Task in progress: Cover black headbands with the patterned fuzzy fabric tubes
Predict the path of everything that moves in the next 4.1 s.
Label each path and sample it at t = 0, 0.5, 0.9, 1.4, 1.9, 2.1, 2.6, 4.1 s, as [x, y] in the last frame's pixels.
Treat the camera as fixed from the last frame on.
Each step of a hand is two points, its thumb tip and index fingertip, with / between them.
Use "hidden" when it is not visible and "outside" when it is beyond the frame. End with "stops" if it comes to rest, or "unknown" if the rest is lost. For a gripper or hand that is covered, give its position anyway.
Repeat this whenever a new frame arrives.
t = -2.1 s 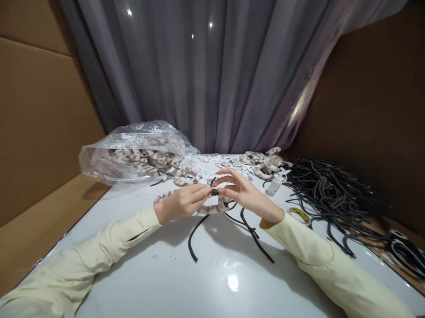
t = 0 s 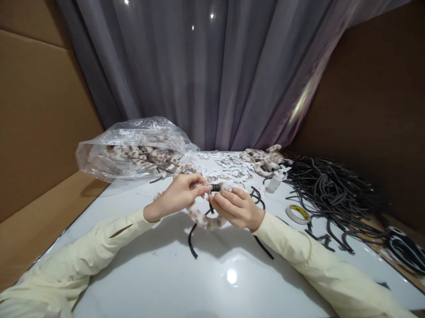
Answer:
fuzzy patterned covered headband: [207, 221] [206, 221] [201, 216] [203, 203] [205, 203] [206, 201] [206, 201] [222, 214]
left hand: [212, 187]/[207, 192] [210, 189]/[208, 192] [209, 191]/[207, 194] [207, 198]/[208, 200] [213, 197]/[214, 203] [209, 196]/[207, 206] [208, 194]/[202, 202] [217, 216]/[212, 217]
right hand: [213, 202]/[211, 204] [225, 199]/[214, 196] [224, 195]/[214, 197] [213, 195]/[210, 190] [220, 196]/[212, 192] [219, 197]/[211, 193] [217, 203]/[212, 200] [217, 205]/[223, 201]

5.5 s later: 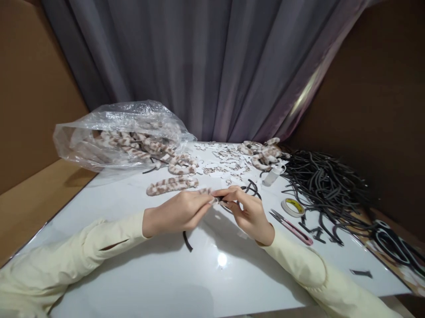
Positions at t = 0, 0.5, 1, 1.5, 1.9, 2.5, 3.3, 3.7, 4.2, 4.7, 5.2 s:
fuzzy patterned covered headband: [218, 202] [211, 202] [212, 203] [195, 227] [197, 226] [207, 210] [210, 213] [204, 216] [204, 216] [204, 214] [205, 223]
left hand: [210, 206]/[214, 209] [208, 212]/[213, 210] [212, 206]/[208, 210] [223, 208]/[221, 220] [221, 208]/[216, 216] [213, 213]/[206, 219] [213, 215]/[220, 206] [212, 207]/[215, 202] [215, 207]/[213, 217] [217, 215]/[210, 219] [215, 203]/[203, 211]
right hand: [230, 200]/[227, 209] [218, 205]/[211, 199] [223, 201]/[215, 196] [222, 213]/[214, 211] [221, 210]/[216, 200] [220, 209]/[211, 199] [223, 213]/[213, 209] [226, 211]/[214, 208] [229, 210]/[215, 208] [225, 211]/[217, 206] [222, 216]/[217, 210]

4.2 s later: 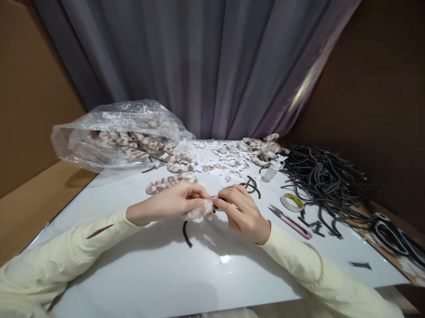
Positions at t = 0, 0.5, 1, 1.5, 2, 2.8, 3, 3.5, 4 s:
fuzzy patterned covered headband: [201, 212] [202, 210] [203, 219] [203, 219] [204, 220] [204, 228] [205, 225] [209, 220] [215, 212]
left hand: [212, 203]/[211, 213] [214, 210]/[207, 215] [212, 199]/[201, 207] [211, 196]/[201, 206] [211, 197]/[203, 207] [215, 196]/[202, 207] [213, 198]/[201, 207] [209, 202]/[205, 212] [204, 217]/[216, 217]
right hand: [226, 206]/[212, 204] [223, 207]/[214, 202] [220, 211]/[215, 206] [224, 206]/[217, 209] [224, 204]/[218, 208] [229, 201]/[219, 205] [227, 201]/[218, 205] [218, 194]/[218, 200] [216, 209]/[212, 206]

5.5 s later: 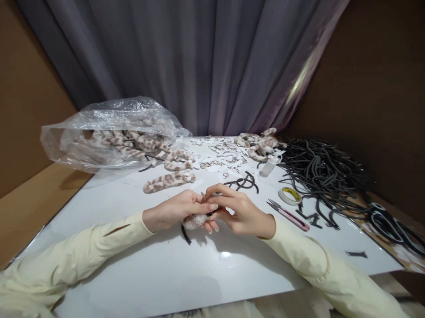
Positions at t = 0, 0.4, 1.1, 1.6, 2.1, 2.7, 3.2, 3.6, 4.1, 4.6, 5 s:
fuzzy patterned covered headband: [197, 220] [196, 221] [200, 213] [201, 215] [198, 215] [200, 202] [203, 189] stops
left hand: [218, 205]/[217, 222] [218, 204]/[219, 225] [216, 196]/[217, 208] [215, 196]/[217, 212] [213, 197]/[209, 215] [209, 186]/[211, 190] [209, 187]/[207, 193] [211, 194]/[211, 201] [212, 198]/[213, 201] [211, 201]/[214, 200] [211, 202]/[213, 206]
right hand: [218, 210]/[209, 212] [214, 210]/[213, 207] [216, 201]/[221, 200] [221, 200]/[219, 208] [228, 205]/[217, 215] [201, 206]/[203, 211] [206, 202]/[208, 206] [212, 195]/[221, 207] [214, 196]/[220, 205] [214, 202]/[221, 211] [216, 203]/[221, 212]

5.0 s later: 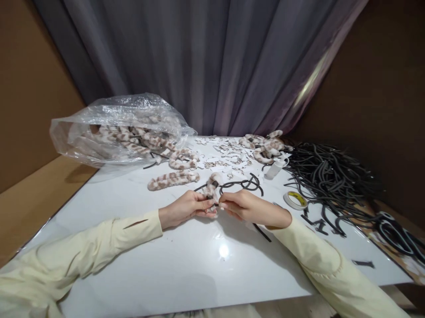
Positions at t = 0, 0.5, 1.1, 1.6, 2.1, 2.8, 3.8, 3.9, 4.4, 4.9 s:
small clear glue bottle: [274, 170] [274, 170] [252, 176] [235, 190] [234, 189] [234, 190] [241, 189] stops
left hand: [217, 203]/[218, 207] [217, 196]/[215, 204] [212, 190]/[212, 195] stops
right hand: [222, 205]/[226, 214] [274, 177]/[284, 177] [254, 179]/[248, 175] [238, 192]/[234, 185] [236, 193]/[232, 186] [236, 193]/[232, 186] [238, 192]/[236, 186] stops

